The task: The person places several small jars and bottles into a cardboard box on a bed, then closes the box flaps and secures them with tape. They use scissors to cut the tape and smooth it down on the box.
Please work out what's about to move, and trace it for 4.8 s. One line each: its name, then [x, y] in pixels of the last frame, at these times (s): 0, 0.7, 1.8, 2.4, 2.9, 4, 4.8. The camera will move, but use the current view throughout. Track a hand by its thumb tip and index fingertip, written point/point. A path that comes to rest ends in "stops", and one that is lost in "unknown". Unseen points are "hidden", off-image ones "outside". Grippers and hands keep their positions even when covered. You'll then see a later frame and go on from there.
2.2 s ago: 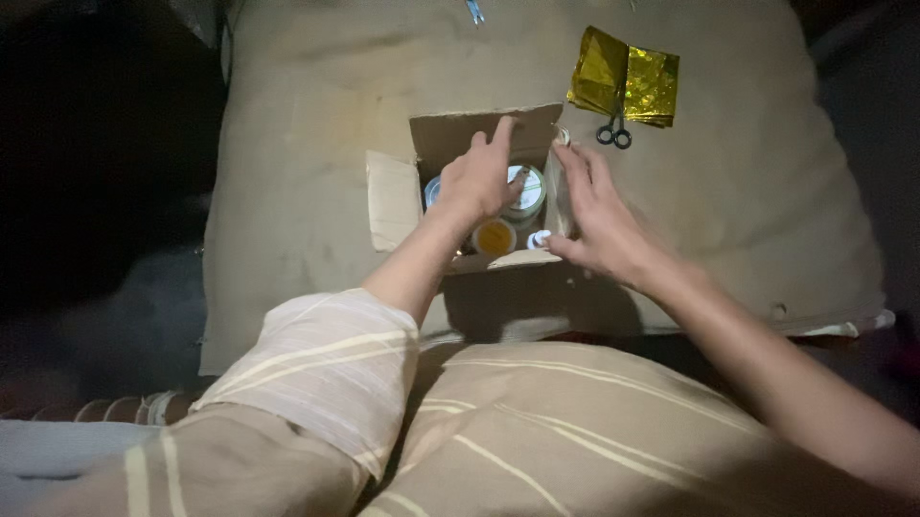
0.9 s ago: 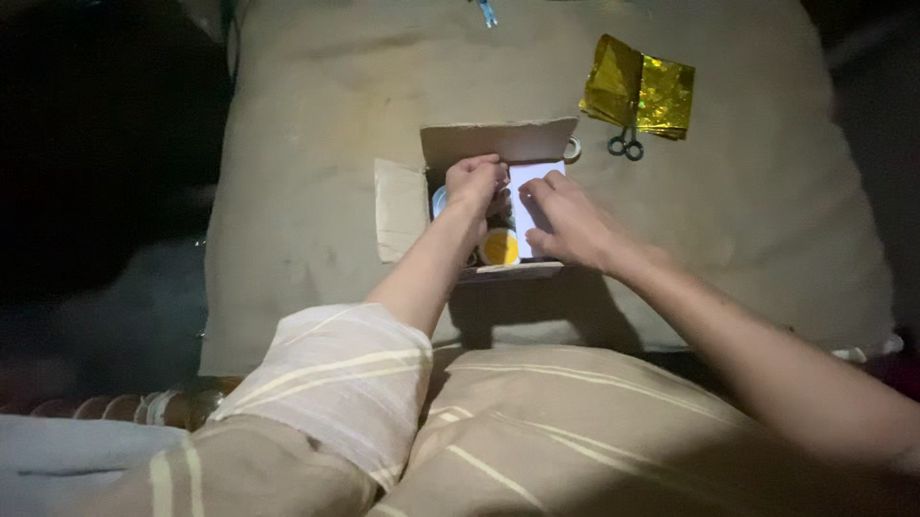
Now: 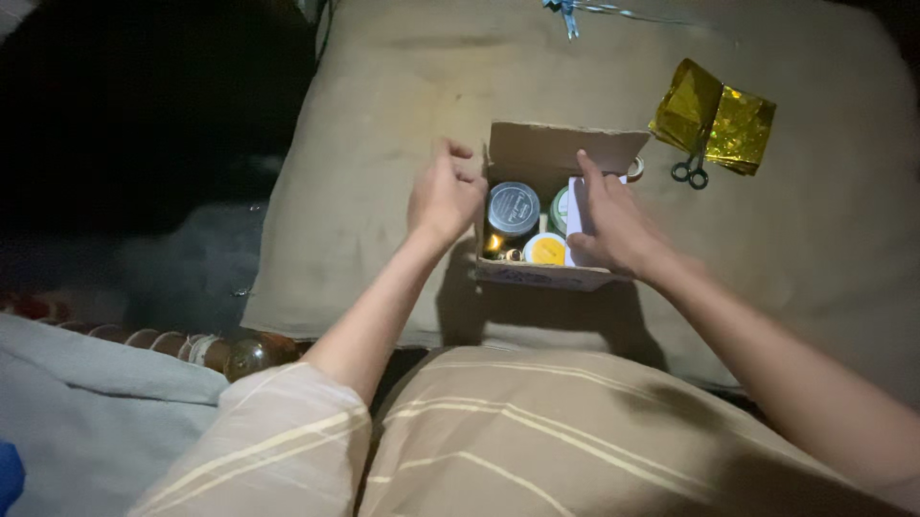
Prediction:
left hand: [473, 182]/[461, 156] [520, 212]/[510, 177] [512, 182]/[517, 199] [536, 229]/[530, 198] [529, 224]/[522, 201] [516, 225]/[517, 215] [511, 213]/[502, 198]
right hand: [574, 242]/[588, 152] [572, 245]/[588, 155] [580, 272]/[608, 207] [649, 229]/[647, 219] [632, 228]/[632, 222] [578, 162]/[581, 153] [565, 200]/[568, 187]

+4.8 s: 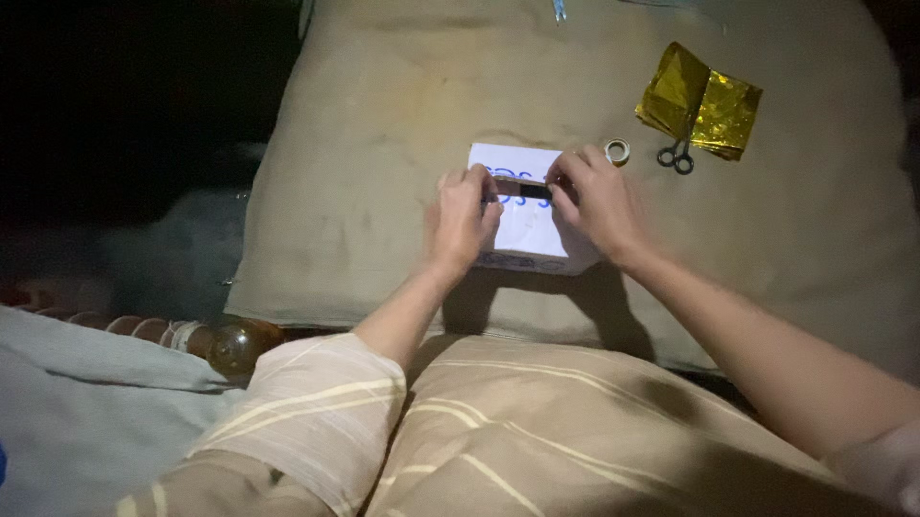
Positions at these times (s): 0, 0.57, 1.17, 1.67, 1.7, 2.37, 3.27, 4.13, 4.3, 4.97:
white cardboard box with blue lettering: [529, 205] [527, 206] [530, 206] [527, 206] [528, 206] [526, 203] [522, 199] [537, 187] [540, 190] [529, 204]
left hand: [500, 207]/[490, 192] [496, 201]/[468, 169] [491, 197]/[474, 182] [487, 203]/[482, 188] [488, 204]/[488, 189] [500, 193]/[499, 153] [495, 192]/[496, 154] [512, 175]/[501, 133] [511, 186]/[511, 157] [507, 210]/[517, 156]
right hand: [554, 193]/[557, 179] [555, 200]/[556, 189] [559, 203]/[557, 193] [552, 210]/[554, 200] [552, 210]/[554, 201] [543, 209]/[547, 175] [529, 262]/[513, 150] [503, 188]/[583, 151] [508, 190]/[582, 155] [551, 224]/[577, 185]

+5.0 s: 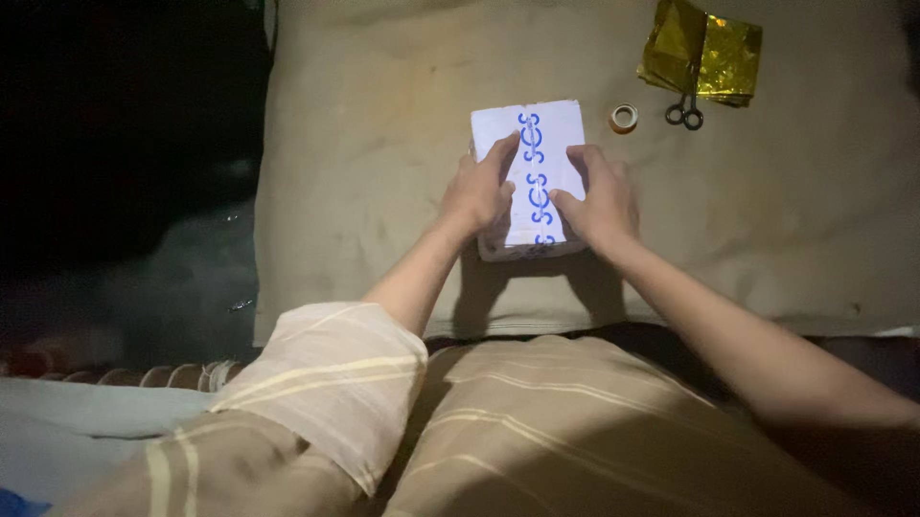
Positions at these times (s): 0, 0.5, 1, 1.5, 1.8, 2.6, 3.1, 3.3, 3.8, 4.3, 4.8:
white cardboard box with blue lettering: [530, 180] [514, 195] [506, 200] [509, 197] [521, 205] [559, 200] stops
small orange tape roll: [624, 119] [608, 133] [598, 157] [594, 139] [573, 163] [565, 205] [595, 202] [602, 198] [596, 200] [587, 207] [560, 179]
left hand: [510, 189]/[512, 135] [488, 204]/[531, 161] [496, 198]/[514, 166] [531, 161]/[519, 139] [538, 117]/[550, 130] [565, 186]/[564, 182] [584, 164]/[586, 199] [584, 168]/[594, 185] [584, 170]/[592, 183] [568, 168]/[579, 195] [548, 142]/[545, 173]
right hand: [555, 195]/[575, 154] [599, 163]/[614, 137] [589, 170]/[606, 160] [602, 142]/[598, 152] [595, 151]/[578, 167] [585, 197]/[567, 219] [612, 187]/[599, 207] [616, 189]/[603, 206] [609, 186]/[595, 203] [597, 176]/[581, 203] [605, 192]/[590, 164]

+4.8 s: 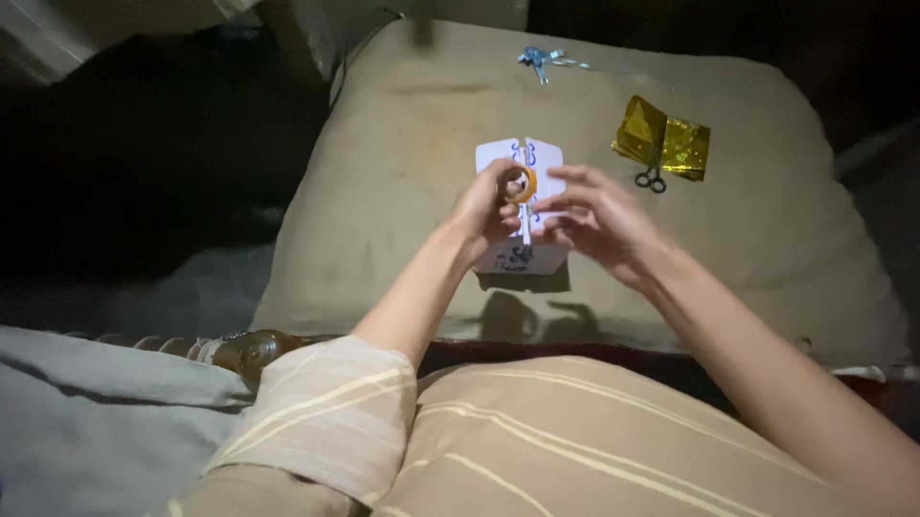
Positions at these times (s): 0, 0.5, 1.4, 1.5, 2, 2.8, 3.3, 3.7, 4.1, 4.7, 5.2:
small orange tape roll: [519, 184] [535, 196] [543, 201] [535, 202] [506, 202] [473, 191] [467, 186] [498, 213] [526, 238] [561, 213] [557, 175]
left hand: [515, 158]/[509, 184] [525, 175]/[531, 194] [560, 208]/[535, 206] [549, 209]/[517, 217] [535, 208]/[492, 221] [503, 196]/[479, 203] [497, 198]/[482, 197] [490, 207]/[485, 212] [527, 216]/[523, 203] [597, 154]/[608, 154] [547, 137]/[557, 121]
right hand: [556, 199]/[547, 178] [557, 183]/[551, 178] [585, 196]/[580, 202] [584, 200]/[580, 206] [593, 216]/[592, 212] [612, 218]/[607, 223] [591, 212]/[592, 222] [600, 188]/[601, 195] [573, 163]/[580, 166] [627, 115]/[627, 101] [642, 183]/[648, 174]

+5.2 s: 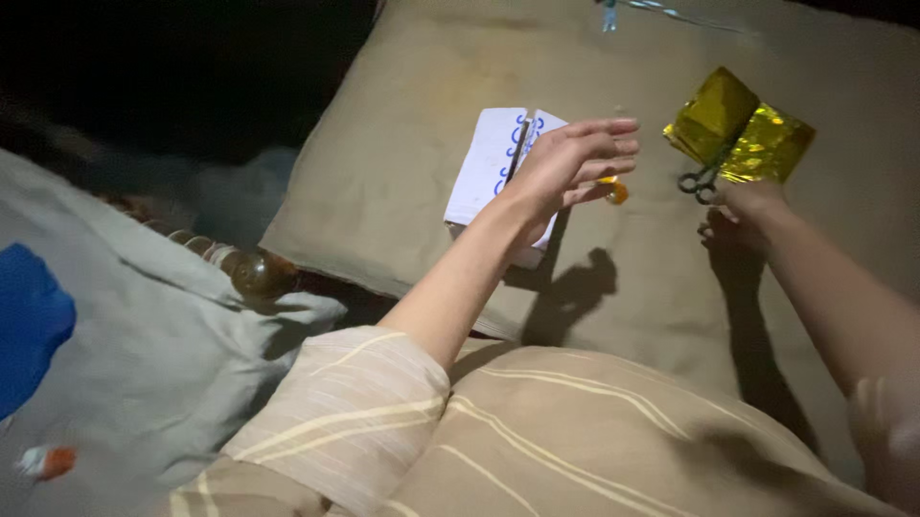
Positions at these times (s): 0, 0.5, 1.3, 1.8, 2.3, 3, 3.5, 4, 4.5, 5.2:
small orange tape roll: [614, 191] [590, 197] [592, 203] [581, 213] [587, 219] [595, 239] [588, 238] [587, 244] [596, 246] [584, 241]
black-handled scissors: [713, 164] [706, 164] [720, 195] [727, 230] [724, 245] [720, 225] [712, 230] [698, 229] [689, 226] [661, 239]
left hand: [614, 147]/[631, 125] [590, 160]/[598, 138] [590, 170]/[598, 136] [595, 177]/[607, 144] [596, 174]/[614, 151] [608, 193]/[627, 168] [610, 197]/[622, 178] [609, 204]/[619, 189] [609, 185]/[616, 187] [602, 180]/[611, 173]
right hand: [715, 196]/[726, 185] [679, 199]/[705, 209] [704, 208]/[696, 222] [702, 256]/[717, 284] [715, 285]/[724, 292] [719, 269]/[737, 275] [733, 271]/[755, 279] [735, 273]/[760, 281] [731, 267]/[748, 271] [668, 275]/[690, 265]

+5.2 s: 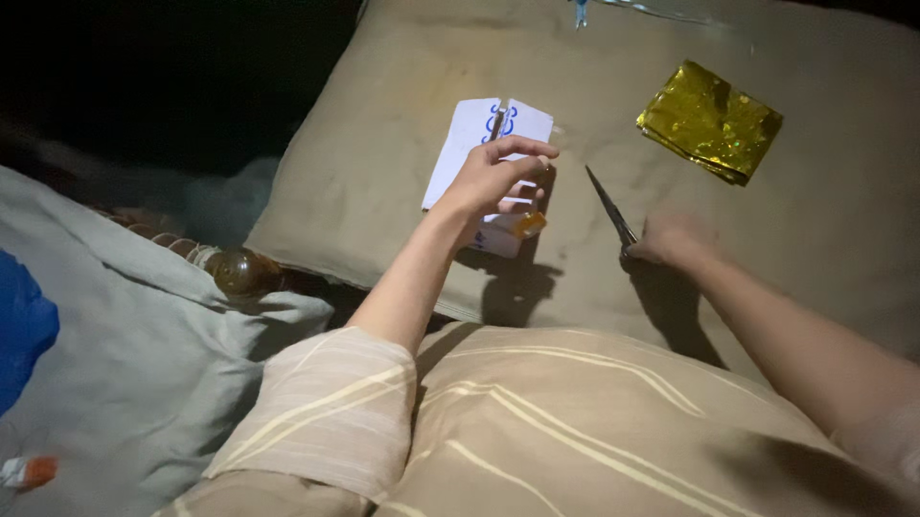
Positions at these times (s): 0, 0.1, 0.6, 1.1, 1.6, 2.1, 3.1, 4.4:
white cardboard box with blue lettering: [487, 171] [487, 171] [487, 171] [487, 171] [495, 172] [509, 177] [510, 177] [504, 174]
small orange tape roll: [529, 224] [527, 222] [523, 235] [483, 245] [440, 239] [464, 248] [450, 239] hidden
left hand: [541, 163]/[552, 157] [539, 167]/[548, 161] [552, 187]/[556, 188] [483, 181]/[478, 175] [467, 182]/[470, 155] [480, 169]/[488, 161] [499, 183]/[462, 138] [493, 184]/[471, 131]
right hand: [629, 259]/[652, 248] [626, 259]/[648, 245] [573, 160]/[573, 172] [591, 98]/[591, 111] [559, 99]/[552, 112] [552, 130]/[539, 138] [558, 158]/[564, 150] [527, 138]/[526, 142]

